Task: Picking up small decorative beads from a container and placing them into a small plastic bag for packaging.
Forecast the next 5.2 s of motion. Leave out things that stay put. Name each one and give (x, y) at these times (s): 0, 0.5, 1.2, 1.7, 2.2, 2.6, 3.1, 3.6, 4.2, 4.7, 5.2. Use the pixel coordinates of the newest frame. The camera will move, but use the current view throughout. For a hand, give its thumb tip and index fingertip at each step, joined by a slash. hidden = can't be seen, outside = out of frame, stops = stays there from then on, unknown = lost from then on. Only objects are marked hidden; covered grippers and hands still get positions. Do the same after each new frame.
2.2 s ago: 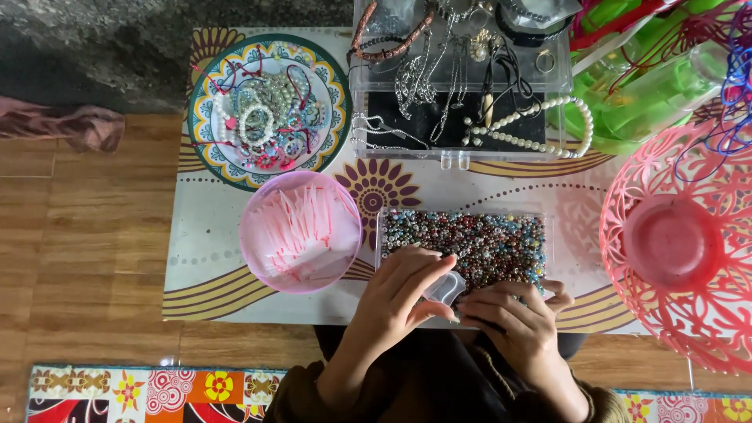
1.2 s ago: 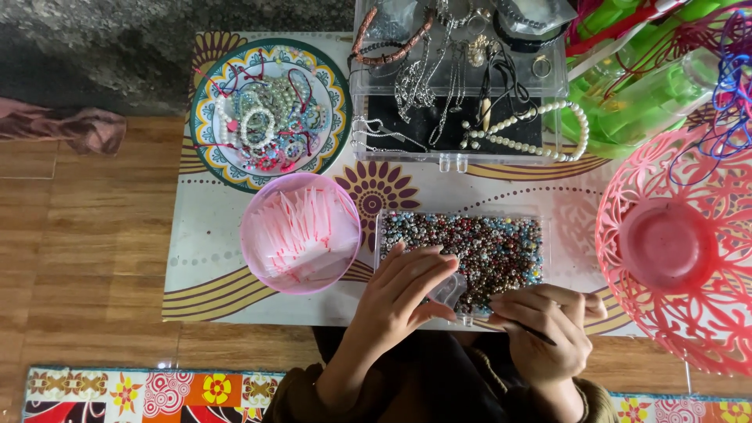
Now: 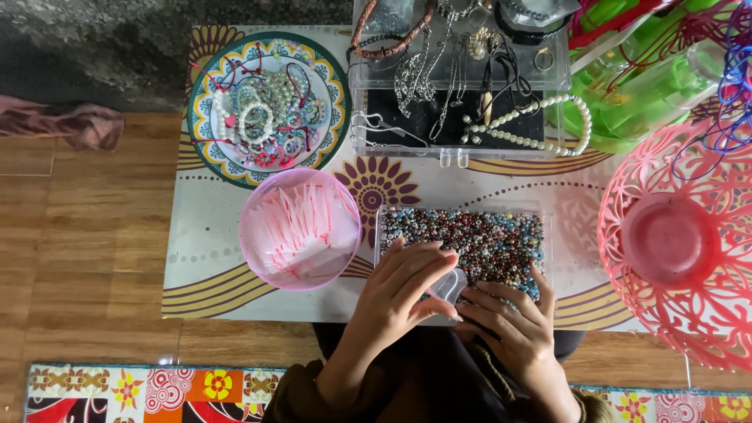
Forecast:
thin dark tweezers: (479, 327) (480, 324) (483, 318) (498, 311) (502, 310) (521, 324) (525, 319) (506, 307) (513, 343) (495, 302) (497, 300)
right hand: (458, 321)/(462, 305) (459, 318)/(463, 304) (466, 308)/(465, 299) (479, 299)/(480, 294) (484, 296)/(483, 291) (494, 302)/(492, 299) (499, 299)/(499, 295) (490, 294)/(487, 288) (473, 325)/(479, 306) (480, 291)/(477, 284) (486, 287)/(481, 284)

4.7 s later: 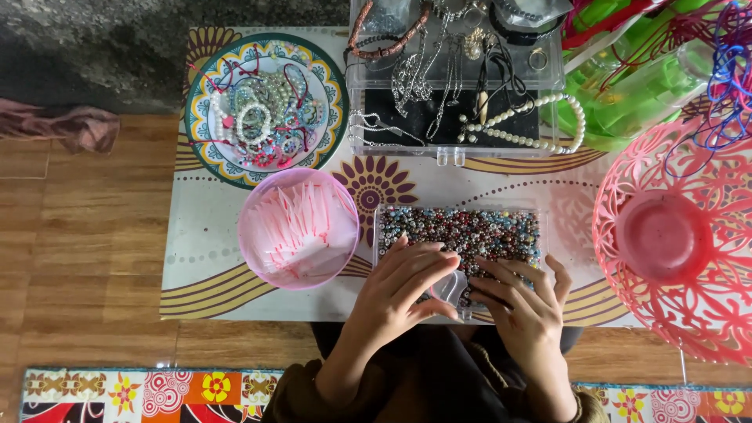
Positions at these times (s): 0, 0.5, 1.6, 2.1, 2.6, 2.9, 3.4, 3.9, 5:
small clear plastic zip bag: (448, 288) (448, 288) (449, 281) (448, 283) (443, 285) (424, 289) (434, 265) (449, 256) (441, 256)
thin dark tweezers: (492, 298) (494, 296) (503, 295) (489, 291) (511, 315) (548, 327) (537, 288) (494, 268) (507, 225)
left hand: (462, 311)/(453, 261) (463, 312)/(454, 262) (462, 303)/(456, 252) (464, 308)/(454, 254) (460, 306)/(454, 256) (428, 317)/(437, 257) (449, 285)/(443, 240) (458, 278)/(454, 228) (454, 281)/(447, 229)
right hand: (477, 288)/(474, 281) (483, 284)/(478, 280) (486, 284)/(484, 279) (478, 283)/(473, 277) (493, 294)/(483, 296) (522, 309)/(516, 308) (523, 285)/(521, 278) (481, 262)/(476, 257) (492, 227)/(490, 225)

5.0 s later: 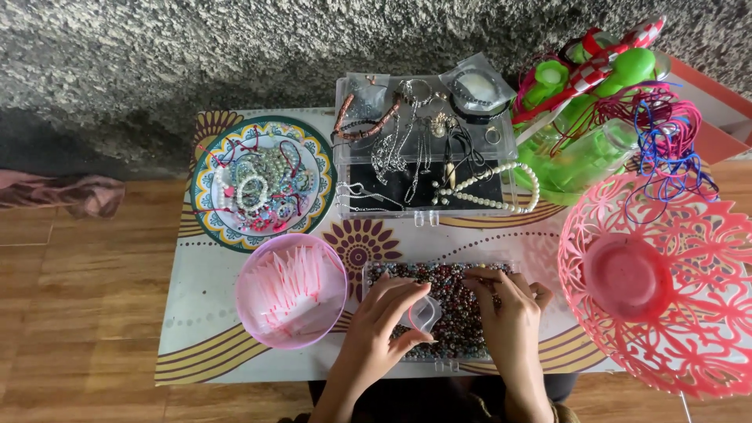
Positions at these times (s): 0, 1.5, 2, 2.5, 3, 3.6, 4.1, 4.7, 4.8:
thin dark tweezers: (483, 278) (491, 308) (475, 314) (472, 311) (480, 314) (477, 308) (470, 305) (484, 336) (491, 320)
right hand: (470, 281)/(468, 279) (477, 307)/(474, 309) (462, 314)/(459, 314) (460, 313)/(457, 312) (475, 310)/(464, 311) (463, 309)/(459, 304) (459, 308)/(458, 304) (456, 335)/(453, 321) (467, 314)/(468, 304)

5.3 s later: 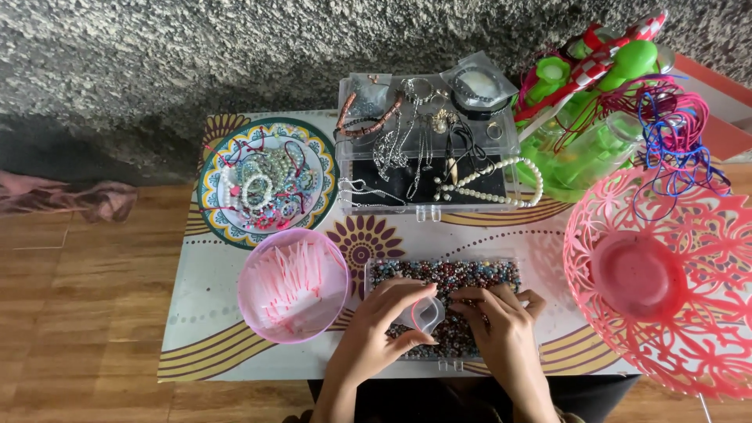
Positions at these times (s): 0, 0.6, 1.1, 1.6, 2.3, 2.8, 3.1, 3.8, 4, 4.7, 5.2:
small clear plastic zip bag: (424, 314) (425, 313) (427, 313) (422, 312) (411, 316) (409, 315) (403, 310) stops
thin dark tweezers: (466, 301) (493, 320) (468, 304) (489, 328) (463, 320) (450, 312) (438, 317) (438, 319) (464, 323) (439, 315) (441, 314)
left hand: (436, 339)/(433, 288) (438, 338)/(433, 286) (438, 339)/(433, 287) (435, 341)/(429, 286) (422, 339)/(413, 291) (421, 338)/(411, 291) (414, 333)/(406, 286) stops
right hand: (456, 303)/(453, 302) (470, 309)/(468, 307) (460, 306)/(454, 306) (462, 318)/(462, 314) (457, 323)/(449, 319) (438, 316)/(435, 312) (428, 321)/(427, 315) (426, 322)/(427, 319) (449, 316)/(442, 312) (431, 319)/(434, 315) (434, 316)/(432, 314)

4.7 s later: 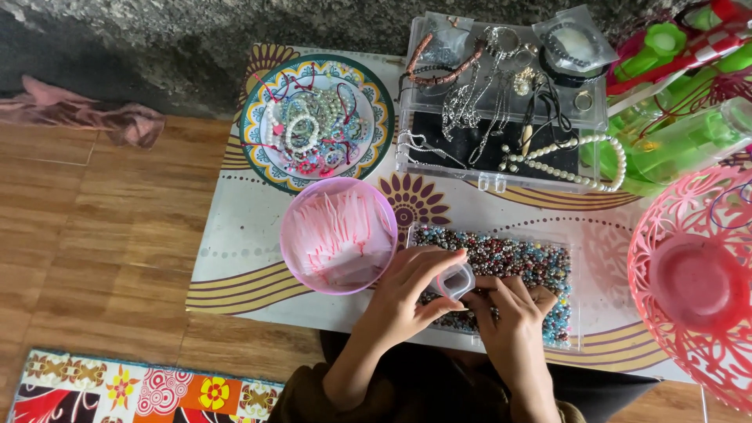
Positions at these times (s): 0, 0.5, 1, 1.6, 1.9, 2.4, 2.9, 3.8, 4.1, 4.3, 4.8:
thin dark tweezers: (479, 290) (485, 290) (532, 286) (487, 290) (520, 308) (485, 290) (498, 291) (487, 291) (507, 294) (525, 304) (547, 318)
right hand: (469, 293)/(473, 289) (477, 291)/(475, 289) (506, 278)/(508, 274) (473, 293)/(473, 288) (493, 288)/(495, 286) (473, 295)/(475, 289) (482, 288)/(479, 288) (475, 291)/(475, 290) (491, 287)/(485, 284) (508, 290)/(501, 286) (516, 306)/(514, 293)

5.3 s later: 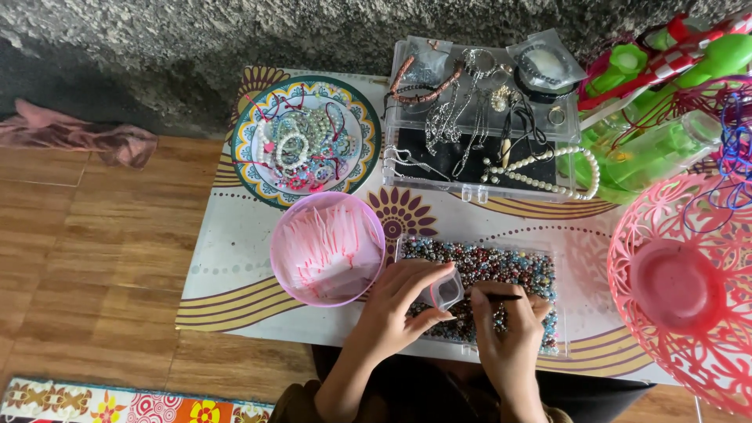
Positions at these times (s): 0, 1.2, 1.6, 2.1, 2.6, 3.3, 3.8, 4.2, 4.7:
thin dark tweezers: (496, 296) (531, 308) (533, 312) (466, 301) (532, 313) (516, 296) (483, 307) (480, 310) (483, 318)
right hand: (476, 293)/(476, 289) (507, 293)/(504, 289) (509, 303)/(505, 292) (453, 306)/(458, 302) (511, 302)/(503, 291) (496, 295)/(491, 292) (471, 310)/(466, 305) (468, 311)/(466, 308) (470, 320)/(465, 316)

